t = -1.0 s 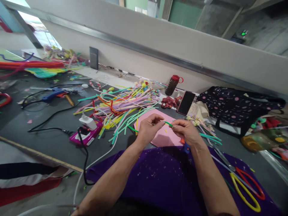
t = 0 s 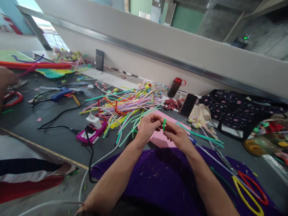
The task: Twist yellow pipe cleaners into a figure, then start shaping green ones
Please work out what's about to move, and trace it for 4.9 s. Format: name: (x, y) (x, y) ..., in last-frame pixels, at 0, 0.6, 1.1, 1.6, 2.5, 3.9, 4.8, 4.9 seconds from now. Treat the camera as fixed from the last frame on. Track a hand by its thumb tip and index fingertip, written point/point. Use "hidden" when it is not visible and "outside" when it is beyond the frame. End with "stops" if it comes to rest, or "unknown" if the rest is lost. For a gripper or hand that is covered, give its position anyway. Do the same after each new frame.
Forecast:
green pipe cleaner: (164, 124) (163, 119) (168, 126) (170, 128) (169, 125) (173, 127) (170, 128) (170, 129)
left hand: (164, 122)/(164, 120) (166, 120)/(164, 125) (169, 126)/(165, 130) (171, 129)/(167, 132) (169, 125)/(168, 125) (173, 128)/(171, 133) (172, 129)/(169, 132) (172, 131)/(170, 133)
right hand: (166, 133)/(162, 121) (171, 127)/(169, 119) (172, 128)/(168, 127) (172, 125)/(171, 122) (170, 126)/(171, 124) (172, 127)/(173, 123) (173, 128)/(169, 126) (174, 131)/(170, 127)

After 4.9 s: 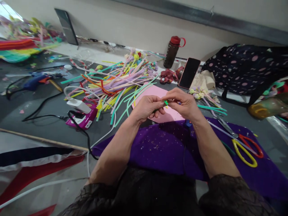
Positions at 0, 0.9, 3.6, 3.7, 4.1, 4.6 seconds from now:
green pipe cleaner: (166, 103) (166, 97) (155, 117) (155, 117) (167, 107) (165, 104)

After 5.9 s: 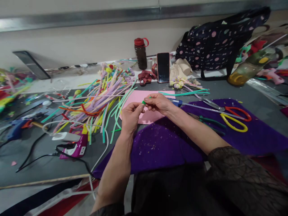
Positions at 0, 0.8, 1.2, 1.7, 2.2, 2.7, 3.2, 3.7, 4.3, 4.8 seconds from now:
green pipe cleaner: (144, 103) (141, 104) (141, 104) (141, 105) (140, 103) (138, 104) (134, 118) (136, 120) (137, 118) (136, 106)
left hand: (144, 106)/(144, 106) (140, 105)/(143, 109) (140, 106)/(140, 108) (141, 105)/(140, 106) (140, 107)/(139, 102) (139, 108)/(140, 107) (135, 106)/(136, 109) (138, 108)/(139, 111) (138, 108)/(139, 110) (136, 108)/(137, 110)
right hand: (143, 100)/(146, 103) (143, 102)/(143, 104) (144, 101)/(144, 102) (143, 101)/(144, 103) (146, 98)/(146, 100) (143, 101)/(144, 103) (139, 106)/(138, 105) (141, 103)/(143, 104) (143, 99)/(142, 98) (141, 109)/(143, 111)

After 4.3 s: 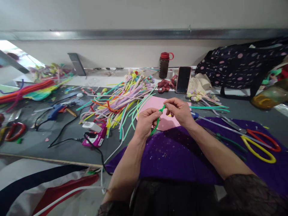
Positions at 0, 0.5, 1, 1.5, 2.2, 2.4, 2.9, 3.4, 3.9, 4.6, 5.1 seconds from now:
green pipe cleaner: (158, 122) (157, 111) (163, 116) (155, 123) (158, 122) (157, 123) (156, 124) (159, 124) (161, 123) (158, 123) (158, 122)
left hand: (161, 113)/(160, 114) (158, 112)/(157, 114) (162, 119)/(164, 120) (160, 112)/(160, 115) (161, 113)/(161, 112) (160, 113)/(159, 114) (160, 115)/(159, 117) (163, 114)/(161, 116) (163, 114)/(162, 112) (162, 113)/(161, 115) (163, 113)/(161, 115)
right hand: (166, 106)/(164, 104) (161, 114)/(162, 116) (165, 113)/(165, 116) (162, 110)/(163, 114) (162, 111)/(164, 117) (162, 112)/(162, 117) (164, 117)/(157, 113) (163, 115)/(161, 113) (163, 111)/(162, 110) (165, 107)/(161, 106) (162, 111)/(161, 111)

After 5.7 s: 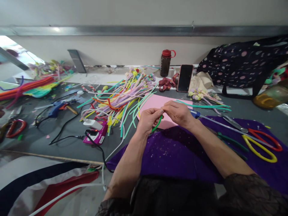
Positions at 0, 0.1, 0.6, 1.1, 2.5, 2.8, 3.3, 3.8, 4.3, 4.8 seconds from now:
green pipe cleaner: (159, 122) (158, 122) (157, 120) (170, 128) (159, 113) (162, 115) (164, 112) (184, 125) (160, 111) (162, 113)
left hand: (163, 110)/(163, 114) (163, 110)/(162, 113) (161, 109)/(160, 110) (157, 108)/(156, 109) (161, 115)/(159, 117) (162, 117)/(161, 119) (164, 114)/(163, 115) (164, 115)/(163, 116) (160, 108)/(160, 114) (162, 112)/(161, 119)
right hand: (165, 111)/(160, 113) (165, 112)/(159, 112) (164, 108)/(161, 109) (161, 112)/(161, 116) (163, 115)/(160, 114) (164, 115)/(163, 116) (166, 111)/(166, 114) (166, 113)/(167, 114) (163, 111)/(163, 113) (164, 113)/(164, 114)

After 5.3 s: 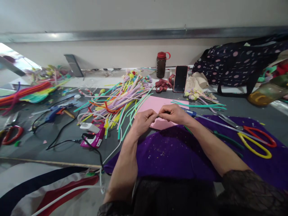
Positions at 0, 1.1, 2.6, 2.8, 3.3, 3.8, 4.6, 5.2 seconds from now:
green pipe cleaner: (187, 128) (167, 130) (154, 134) (158, 135) (157, 135) (157, 135) (145, 139) (147, 142)
left hand: (158, 115)/(157, 120) (154, 108)/(157, 107) (156, 111)/(159, 117) (157, 110)/(160, 116) (161, 114)/(161, 118) (159, 112)/(160, 117) (160, 114)/(159, 119) (161, 115)/(159, 117)
right hand: (160, 116)/(160, 118) (158, 109)/(157, 112) (160, 112)/(155, 111) (160, 111)/(158, 111) (161, 109)/(161, 113) (161, 110)/(161, 112) (161, 112)/(159, 111) (160, 112)/(161, 114)

